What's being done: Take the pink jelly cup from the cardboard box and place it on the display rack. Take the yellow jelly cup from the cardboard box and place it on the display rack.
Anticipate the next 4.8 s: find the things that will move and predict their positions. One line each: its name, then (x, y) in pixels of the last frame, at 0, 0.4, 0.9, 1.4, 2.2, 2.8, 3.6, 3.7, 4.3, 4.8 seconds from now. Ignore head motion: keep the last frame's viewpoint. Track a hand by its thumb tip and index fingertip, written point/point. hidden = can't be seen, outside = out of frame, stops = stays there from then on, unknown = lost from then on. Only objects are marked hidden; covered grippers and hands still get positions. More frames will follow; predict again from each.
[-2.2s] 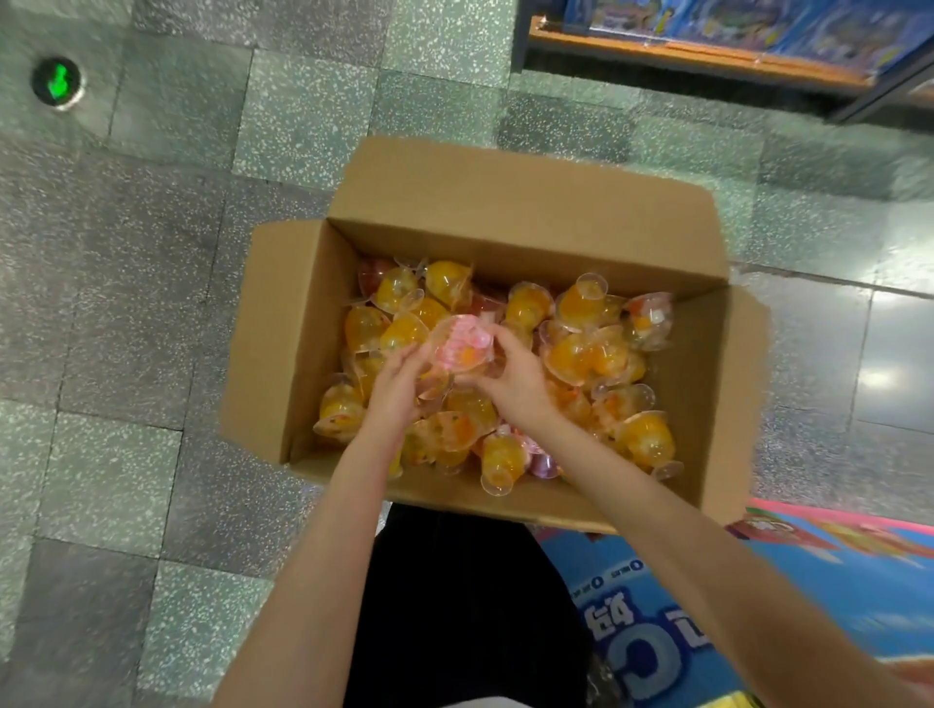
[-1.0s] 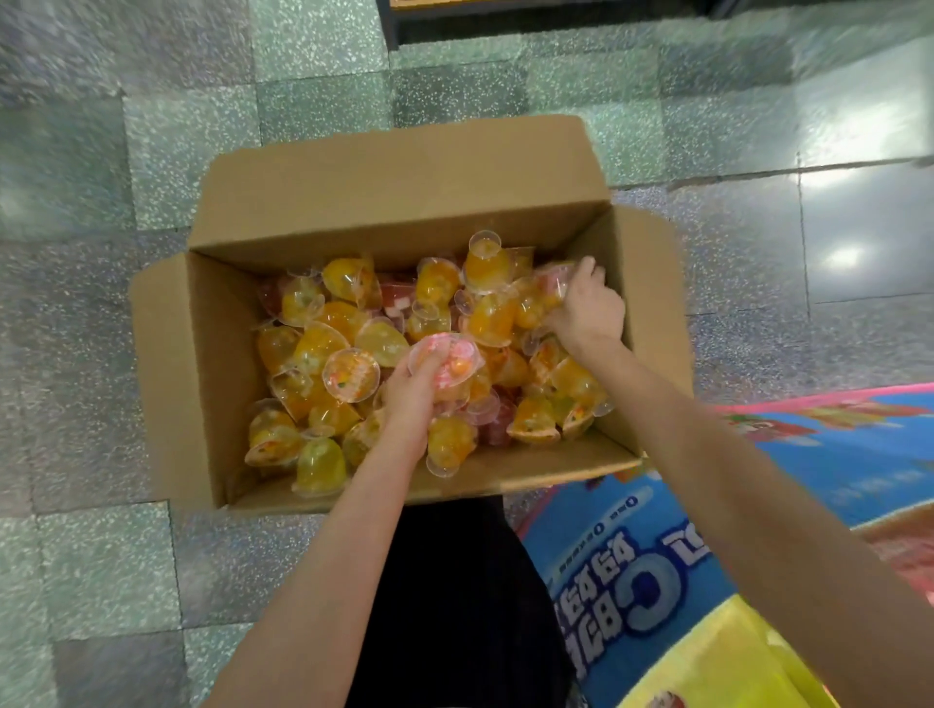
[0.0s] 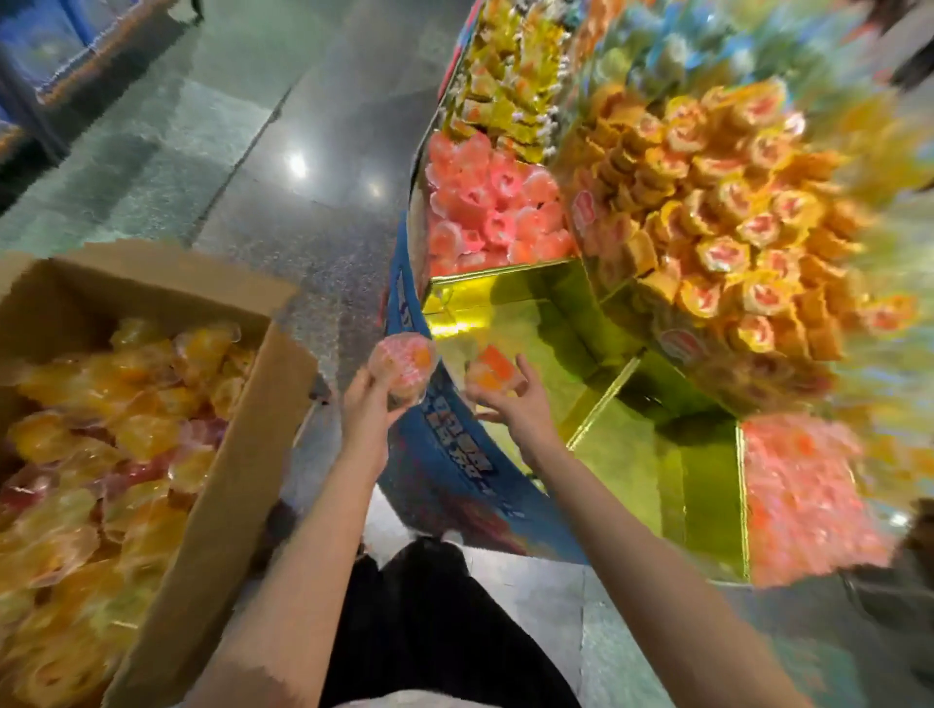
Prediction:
pink jelly cup: (404, 363) (614, 396) (811, 477) (872, 490) (873, 485) (874, 486) hidden hidden hidden hidden
pink jelly cup: (493, 372) (716, 452) (875, 512) (908, 496) (906, 489) (906, 489) hidden hidden hidden hidden
left hand: (398, 364)/(393, 355) (608, 393)/(590, 379) (797, 476)/(766, 455) (861, 498)/(818, 470) (877, 490)/(797, 468) (826, 495)/(817, 483) (470, 502)/(467, 493) (398, 530)/(393, 521) (111, 662)/(106, 646) (96, 607)/(88, 599)
right hand: (466, 396)/(515, 357) (671, 464)/(719, 442) (827, 513)/(873, 502) (874, 501)/(906, 491) (858, 523)/(908, 499) (890, 506)/(886, 495) (550, 465)/(539, 449) (488, 474)/(478, 456) (205, 491)/(192, 470) (186, 491)/(179, 448)

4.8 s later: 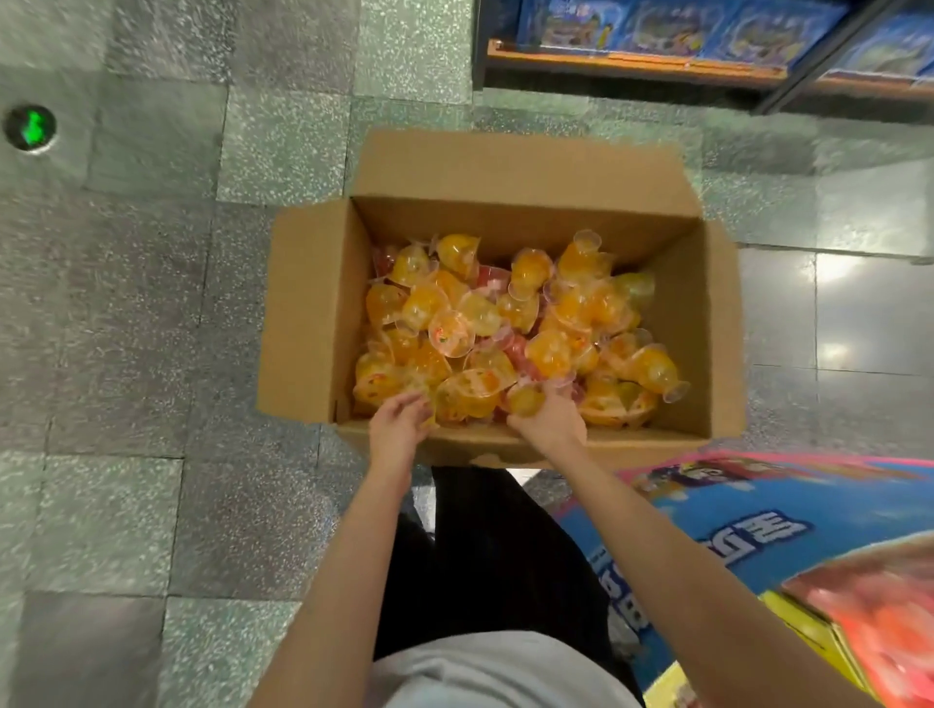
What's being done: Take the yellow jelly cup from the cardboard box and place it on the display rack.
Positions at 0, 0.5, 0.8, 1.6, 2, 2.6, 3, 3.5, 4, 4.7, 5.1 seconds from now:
yellow jelly cup: (525, 397) (495, 379) (428, 380) (407, 392) (496, 472) outside outside outside outside outside outside
yellow jelly cup: (476, 388) (482, 381) (486, 376) (478, 387) (572, 494) outside outside outside outside outside outside
left hand: (418, 404)/(423, 394) (471, 373)/(479, 383) (434, 393)/(417, 382) (413, 400)/(405, 389) (501, 478)/(483, 458) outside outside outside outside outside outside
right hand: (508, 413)/(541, 384) (515, 390)/(504, 370) (506, 358)/(513, 358) (479, 399)/(486, 376) (558, 512)/(560, 482) outside outside outside outside outside outside

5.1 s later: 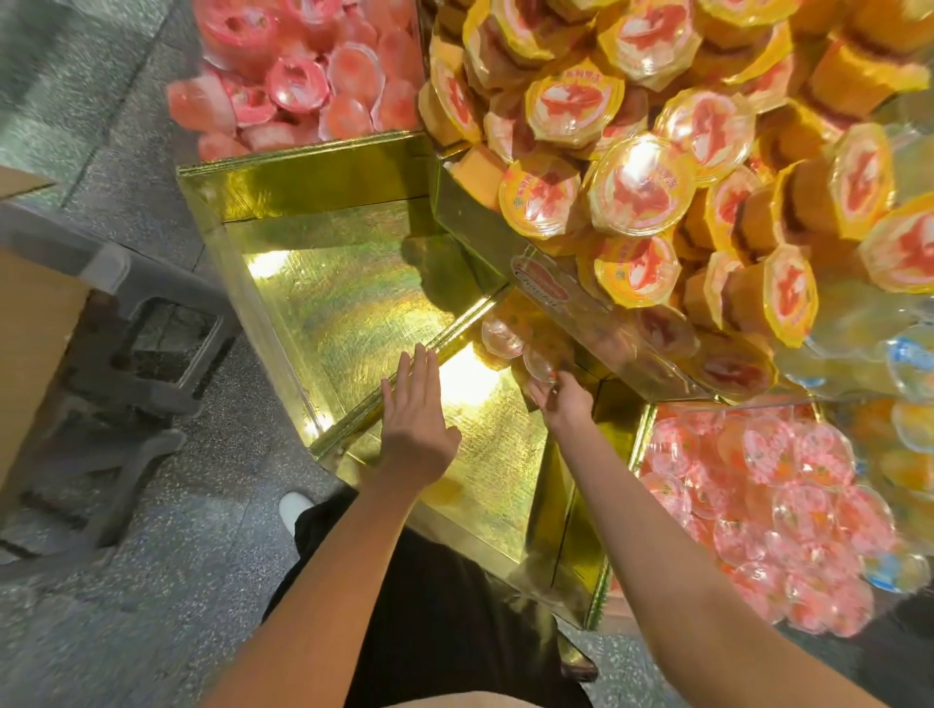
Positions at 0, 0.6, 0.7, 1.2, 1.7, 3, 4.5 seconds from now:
left hand: (449, 420)/(424, 346) (357, 394)/(367, 378) (300, 400)/(309, 385) outside outside outside outside
right hand: (550, 374)/(551, 379) (437, 378)/(419, 362) (389, 353)/(365, 340) outside outside outside outside

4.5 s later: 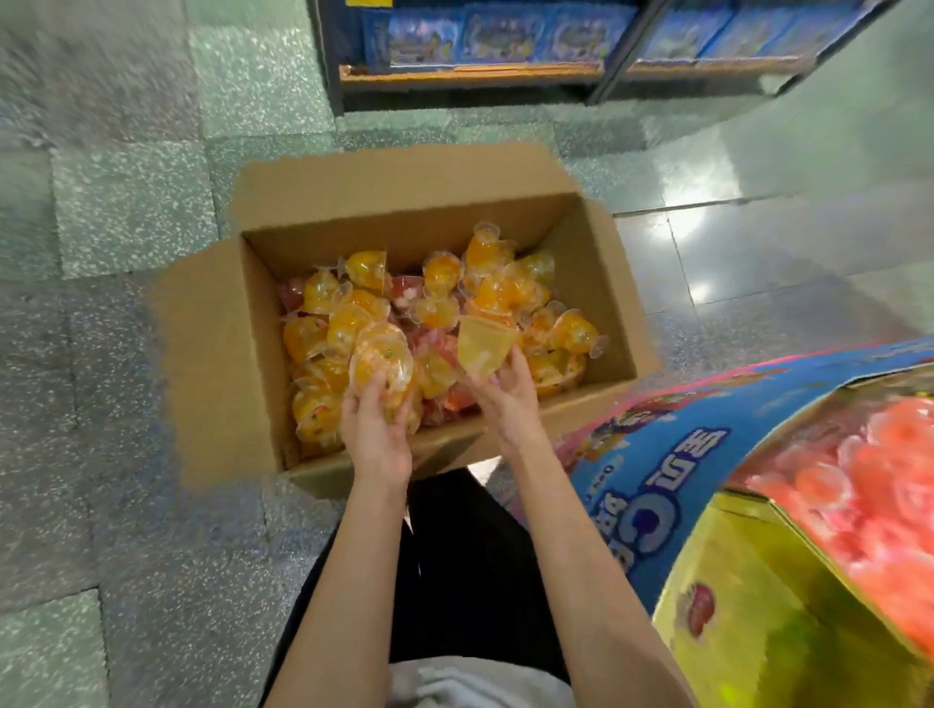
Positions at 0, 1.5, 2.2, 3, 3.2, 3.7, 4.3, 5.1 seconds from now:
yellow jelly cup: (382, 362) outside outside outside outside outside stops
yellow jelly cup: (485, 345) outside outside outside stops
left hand: (388, 373)/(374, 366) outside outside outside outside outside (412, 500)/(430, 485) (278, 467)/(264, 442)
right hand: (460, 371)/(488, 335) outside outside outside outside outside (556, 530)/(554, 510) (342, 444)/(376, 382)

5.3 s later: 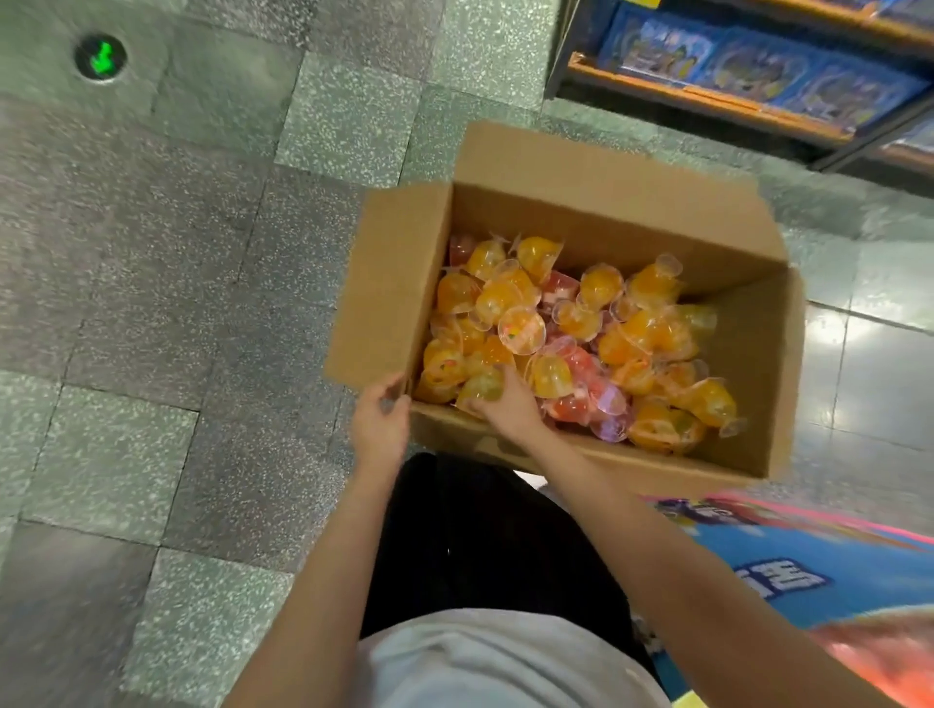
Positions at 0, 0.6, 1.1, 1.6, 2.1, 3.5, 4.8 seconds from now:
yellow jelly cup: (482, 388) (439, 388) (368, 401) (395, 397) (537, 433) outside outside
yellow jelly cup: (442, 365) (440, 366) (439, 366) (455, 371) (622, 451) outside outside
left hand: (405, 399)/(401, 377) (427, 386)/(421, 365) (368, 412)/(364, 393) (398, 416)/(374, 388) (539, 459)/(513, 398) outside outside
right hand: (461, 399)/(497, 362) (449, 356)/(438, 369) (450, 385)/(432, 330) (457, 383)/(472, 355) (619, 468)/(619, 461) outside outside

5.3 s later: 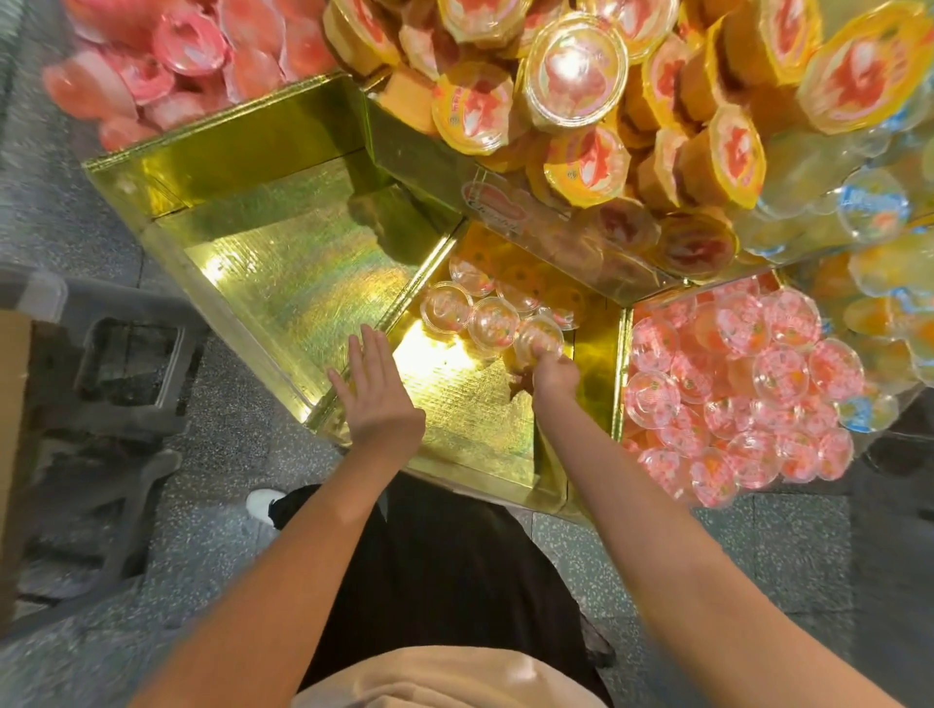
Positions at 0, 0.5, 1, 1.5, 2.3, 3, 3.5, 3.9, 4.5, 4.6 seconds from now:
left hand: (410, 408)/(361, 331) (352, 399)/(355, 367) outside outside outside outside outside outside outside outside
right hand: (534, 345)/(552, 359) (452, 322)/(431, 317) outside outside outside outside outside outside outside outside

